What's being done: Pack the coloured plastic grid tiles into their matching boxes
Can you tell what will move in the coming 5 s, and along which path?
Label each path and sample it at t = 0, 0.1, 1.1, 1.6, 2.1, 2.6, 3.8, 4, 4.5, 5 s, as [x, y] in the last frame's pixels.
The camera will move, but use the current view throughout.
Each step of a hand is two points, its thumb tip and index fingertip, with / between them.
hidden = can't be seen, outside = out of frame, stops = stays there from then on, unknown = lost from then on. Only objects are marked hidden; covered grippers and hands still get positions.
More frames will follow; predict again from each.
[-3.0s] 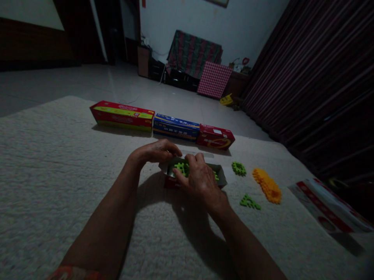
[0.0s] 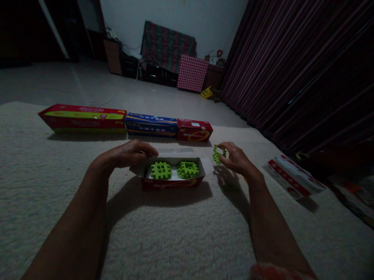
green square frame tile: [219, 154] [214, 151] [187, 167] stops
green lattice tile: hidden hidden [218, 159] [215, 147] [160, 167] [160, 168] hidden hidden hidden hidden
green spiky grid tile: [231, 187] [231, 187] [231, 187] [231, 187] [231, 187] [231, 187] [160, 167] stops
left hand: [145, 160]/[157, 159] [145, 160]/[157, 159] [147, 160]/[156, 159] [144, 159]/[156, 157] [144, 159]/[156, 158] [145, 159]/[156, 156] [143, 159]/[156, 158] [142, 159]/[156, 157] [146, 150]/[154, 147] [137, 159]/[147, 146]
right hand: [220, 157]/[215, 149] [216, 157]/[210, 148] [223, 166]/[214, 156] [216, 155]/[212, 144] [166, 173]/[157, 160] [229, 170]/[225, 166] [170, 166]/[164, 157] [189, 162]/[183, 160] [196, 160]/[190, 157] [207, 154]/[202, 153]

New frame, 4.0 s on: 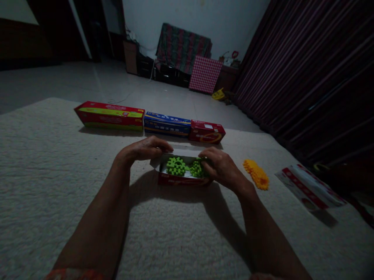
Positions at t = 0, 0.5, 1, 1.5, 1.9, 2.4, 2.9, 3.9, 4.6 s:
red cardboard box with gold swirl: [185, 172] [185, 172] [187, 170] [185, 169] [185, 169] [187, 172] [185, 171] [182, 171] [230, 146]
left hand: [160, 156]/[172, 155] [165, 148]/[171, 145] [156, 155]/[163, 144] [164, 156]/[161, 131] [160, 156]/[164, 139] [157, 166]/[162, 159] [159, 166]/[162, 161] [162, 172]/[163, 171] [189, 157]/[193, 155]
right hand: [203, 162]/[197, 159] [210, 160]/[204, 158] [221, 156]/[215, 154] [206, 158]/[209, 151] [203, 164]/[215, 141] [212, 169]/[215, 161] [211, 168]/[211, 164] [200, 182]/[204, 174] [242, 152]/[238, 139]

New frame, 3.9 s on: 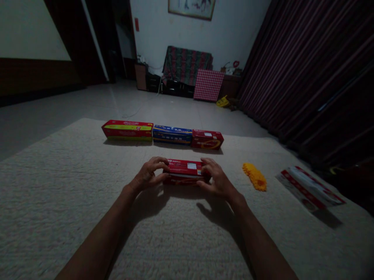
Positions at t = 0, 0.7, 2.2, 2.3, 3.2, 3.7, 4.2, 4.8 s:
red cardboard box with gold swirl: [183, 172] [225, 150] [238, 146] stops
white and red cardboard box: [310, 189] [310, 189] [299, 184] [306, 182] [193, 185] [197, 187] [196, 191] [194, 190]
left hand: [167, 173]/[168, 172] [189, 160]/[192, 159] [200, 168]/[204, 163] [201, 167]/[205, 163] [180, 189]/[182, 174] [180, 188]/[181, 163] [184, 177]/[184, 156] [186, 179]/[195, 179]
right hand: [199, 181]/[202, 174] [235, 155]/[231, 144] [296, 182]/[309, 173] [298, 178]/[312, 168] [207, 198]/[199, 180] [213, 179]/[208, 176] [215, 167]/[212, 160] [206, 178]/[207, 166]

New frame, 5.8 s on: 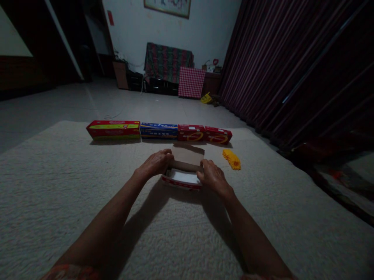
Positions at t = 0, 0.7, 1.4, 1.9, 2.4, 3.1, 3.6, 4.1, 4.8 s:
white and red cardboard box: [183, 175] [186, 165] stops
yellow square frame tile: hidden hidden [235, 162] [233, 158] [181, 163] [178, 166] stops
yellow square frame tile: hidden hidden hidden hidden hidden hidden [234, 162] [234, 158] [193, 164]
left hand: [167, 161]/[173, 161] [171, 153]/[174, 154] [172, 153]/[173, 154] [169, 153]/[174, 155] stops
right hand: [201, 171]/[200, 166] [202, 159]/[199, 154] [237, 162]/[235, 159] [233, 152]/[231, 151] [183, 157]/[183, 161] [220, 149]/[218, 150] [238, 161]/[235, 159] [236, 154]/[234, 153] [194, 159]/[194, 159]

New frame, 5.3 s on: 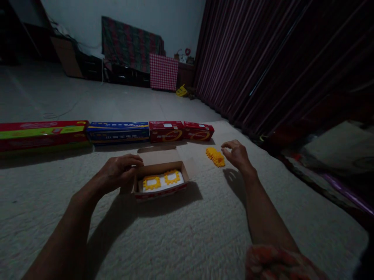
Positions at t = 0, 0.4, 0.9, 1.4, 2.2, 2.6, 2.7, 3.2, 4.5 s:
yellow toothed ring tile: hidden [218, 160] [220, 159] [166, 169] [152, 181] stops
yellow open grid tile: hidden hidden hidden hidden hidden [216, 158] [216, 158] [219, 157] [170, 175]
left hand: [137, 167]/[143, 168] [137, 168]/[142, 168] [136, 168]/[143, 168] [130, 170]/[143, 169] [132, 169]/[143, 169] [135, 168]/[142, 168] stops
right hand: [222, 150]/[220, 148] [221, 158]/[219, 155] [223, 155]/[221, 153] [168, 163]/[167, 163] [202, 147]/[200, 146] [221, 157]/[217, 154] [221, 157]/[217, 154] [221, 153]/[218, 151] [219, 148]/[214, 145]

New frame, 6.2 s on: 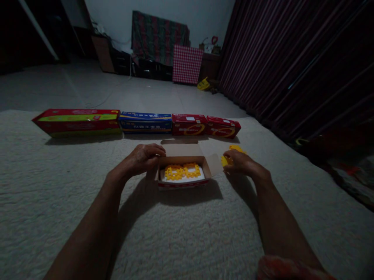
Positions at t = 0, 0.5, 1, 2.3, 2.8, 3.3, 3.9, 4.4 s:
yellow solid square tile: [226, 161] [180, 168] [174, 172] stops
yellow solid square tile: hidden [237, 155] [237, 155] [224, 162] [226, 165] [214, 165] [196, 165] [193, 170]
right hand: [226, 167]/[224, 158] [183, 175]/[177, 161] [196, 157]/[193, 149] [221, 168]/[222, 159] [229, 162]/[224, 152] unknown

